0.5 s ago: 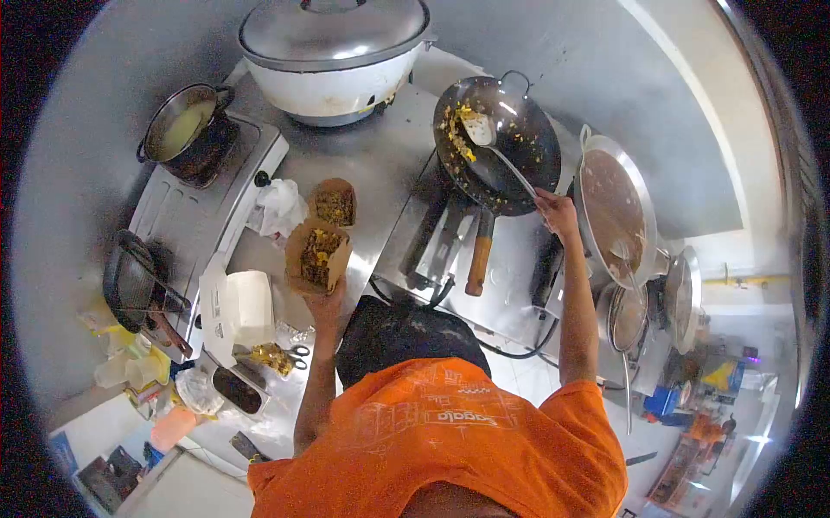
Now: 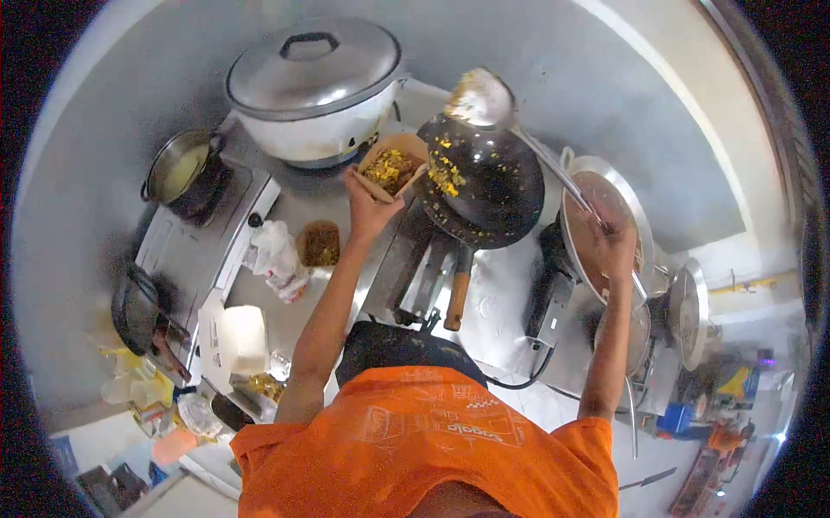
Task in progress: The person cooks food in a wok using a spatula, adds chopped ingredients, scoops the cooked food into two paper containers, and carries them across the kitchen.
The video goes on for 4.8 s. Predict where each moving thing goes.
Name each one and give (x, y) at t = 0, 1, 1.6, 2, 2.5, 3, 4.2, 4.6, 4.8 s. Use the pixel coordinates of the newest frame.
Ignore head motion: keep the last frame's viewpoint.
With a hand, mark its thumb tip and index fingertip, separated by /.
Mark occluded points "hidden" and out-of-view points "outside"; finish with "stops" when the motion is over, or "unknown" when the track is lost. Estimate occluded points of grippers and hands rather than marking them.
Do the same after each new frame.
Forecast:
long metal spatula: (525, 135) (492, 206) (500, 220) (500, 220) (500, 220) (500, 220) hidden hidden hidden
brown paper food container: (392, 168) (299, 336) (300, 322) (314, 324) (334, 347) (410, 430) outside outside outside
brown paper food container: (319, 243) (319, 243) (317, 269) (323, 274) (371, 303) (487, 429) outside outside outside
left hand: (402, 196)/(362, 167) (318, 350)/(290, 335) (319, 337)/(286, 328) (328, 345)/(305, 327) (328, 328)/(348, 321) (444, 397)/(455, 398) outside outside (638, 513)/outside
right hand: (591, 213)/(589, 197) (473, 234)/(470, 217) (309, 294)/(314, 292) (327, 305)/(332, 301) (363, 342)/(359, 332) (462, 461)/(464, 456) outside outside outside

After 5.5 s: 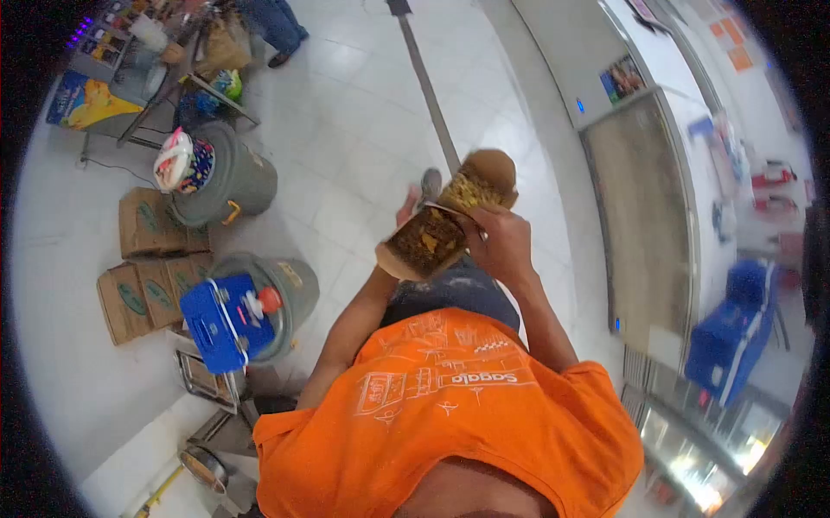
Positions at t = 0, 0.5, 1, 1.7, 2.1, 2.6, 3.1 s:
brown paper food container: (424, 242) (358, 30) outside outside outside outside outside
brown paper food container: (477, 185) outside outside outside outside outside hidden
left hand: (416, 185)/(462, 202) (337, 14)/(370, 7) outside outside outside outside outside
right hand: (469, 224)/(471, 221) outside outside outside outside outside unknown

